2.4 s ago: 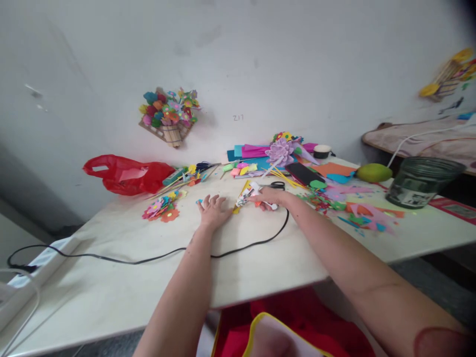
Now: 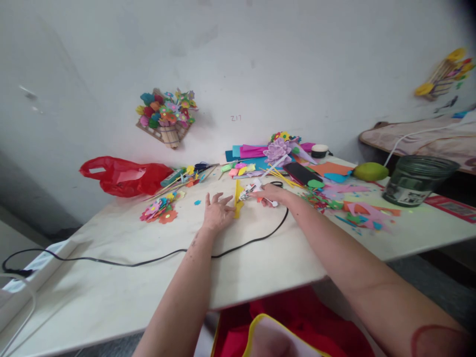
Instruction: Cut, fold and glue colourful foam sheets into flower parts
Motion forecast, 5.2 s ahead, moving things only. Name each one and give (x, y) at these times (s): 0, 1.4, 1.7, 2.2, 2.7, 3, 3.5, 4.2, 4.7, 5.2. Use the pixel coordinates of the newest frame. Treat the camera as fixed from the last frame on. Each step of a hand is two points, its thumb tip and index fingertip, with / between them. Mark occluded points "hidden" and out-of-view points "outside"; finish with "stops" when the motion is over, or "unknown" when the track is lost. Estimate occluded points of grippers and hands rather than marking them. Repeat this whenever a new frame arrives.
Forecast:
white hot glue gun: (254, 189) (254, 191) (254, 189) (254, 189) (254, 189) (255, 189) (256, 181) (234, 181) (231, 180) (208, 183)
left hand: (231, 211)/(238, 211) (241, 209)/(240, 206) (237, 208)/(239, 210) (233, 211)/(239, 203) (235, 209)/(240, 204) (233, 207)/(238, 196) (231, 204)/(230, 192) (243, 202)/(237, 196) (236, 198)/(235, 196) (204, 194)/(201, 197)
right hand: (249, 194)/(259, 201) (249, 195)/(258, 201) (249, 193)/(259, 200) (248, 192)/(259, 200) (248, 193)/(259, 201) (248, 193)/(259, 200) (250, 186)/(256, 193) (235, 182)/(231, 188) (230, 185)/(226, 190) (228, 214)/(225, 209)

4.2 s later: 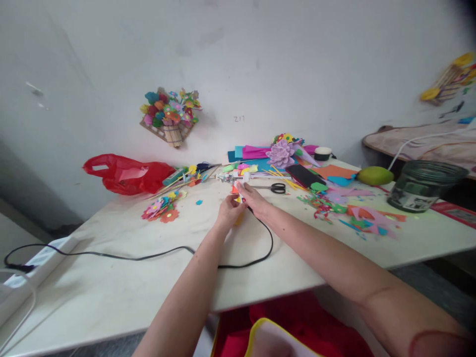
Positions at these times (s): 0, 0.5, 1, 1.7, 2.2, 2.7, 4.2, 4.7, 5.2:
white hot glue gun: (237, 181) (234, 181) (210, 183) (190, 198) (195, 198) stops
left hand: (245, 203)/(239, 197) (238, 199)/(237, 197) (206, 194)/(203, 197) (178, 204)/(185, 199) (241, 209)/(240, 205) (239, 212)/(240, 206) (248, 212)/(243, 206) (249, 212)/(245, 206) unknown
right hand: (238, 183)/(233, 189) (233, 186)/(229, 190) (230, 214)/(227, 210) (234, 212)/(236, 213) (250, 201)/(242, 199) (251, 200)/(244, 198) (247, 199)/(239, 194) (248, 195)/(241, 189) (251, 195)/(245, 191)

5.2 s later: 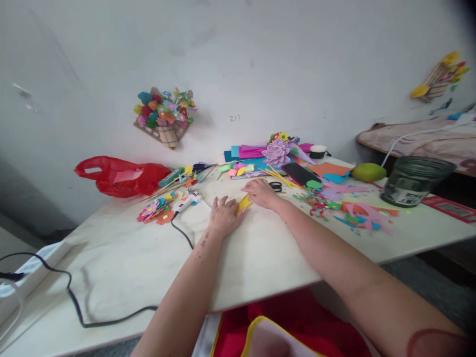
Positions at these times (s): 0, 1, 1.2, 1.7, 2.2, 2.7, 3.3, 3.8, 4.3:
right hand: (247, 195)/(241, 191) (245, 198)/(244, 198) (246, 197)/(245, 198) (247, 195)/(245, 196) (248, 195)/(246, 195) (251, 191)/(248, 188) (251, 191)/(248, 189) (257, 186)/(258, 189) (257, 185)/(256, 190)

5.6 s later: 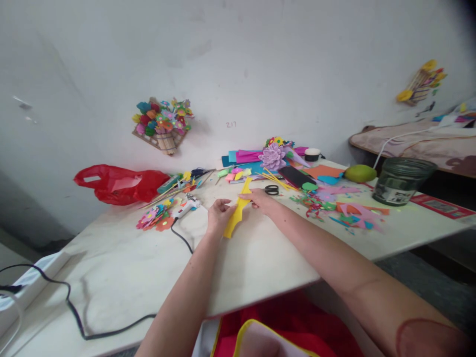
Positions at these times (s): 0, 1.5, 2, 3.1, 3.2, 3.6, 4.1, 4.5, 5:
yellow scalloped foam strip: (239, 209) (243, 218) (241, 219) (242, 223) (241, 223) (243, 227) (242, 229) (241, 227) (238, 222)
left hand: (237, 205)/(230, 202) (243, 210)/(240, 216) (240, 209)/(238, 216) (241, 210)/(238, 216) (241, 210)/(239, 216) (240, 210)/(239, 216) (243, 212)/(239, 219) (243, 212)/(239, 219) (238, 206)/(234, 213)
right hand: (237, 197)/(242, 196) (235, 203)/(241, 203) (242, 188)/(242, 191) unknown

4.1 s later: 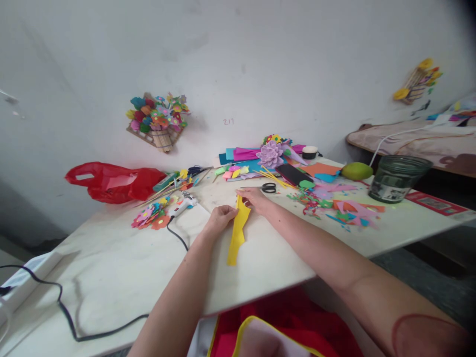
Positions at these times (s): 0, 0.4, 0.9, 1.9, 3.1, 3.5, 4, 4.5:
yellow scalloped foam strip: (239, 227) (238, 225) (235, 220) (243, 205) (249, 199) (239, 216) (230, 209) (233, 214)
left hand: (239, 210)/(236, 217) (240, 210)/(235, 217) (234, 204)/(231, 211) (240, 206)/(237, 217) (233, 202)/(227, 219) (239, 208)/(235, 216) (229, 203)/(228, 210) (227, 201)/(226, 207)
right hand: (236, 192)/(239, 197) (242, 187)/(243, 193) (239, 186)/(239, 197) (245, 186)/(249, 188) (255, 179)/(257, 181) (234, 193)/(239, 197) (255, 180)/(255, 182) (237, 190)/(239, 196)

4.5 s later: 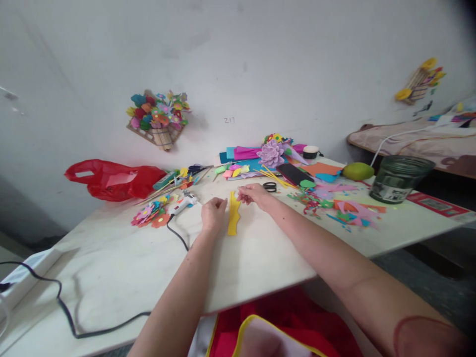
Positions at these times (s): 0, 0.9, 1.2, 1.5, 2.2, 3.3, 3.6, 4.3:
right hand: (237, 189)/(240, 195) (230, 197)/(228, 206) (234, 194)/(226, 199) (232, 198)/(234, 200) (227, 200)/(224, 201) (249, 184)/(253, 182) (247, 184)/(252, 183) (236, 195)/(230, 190)

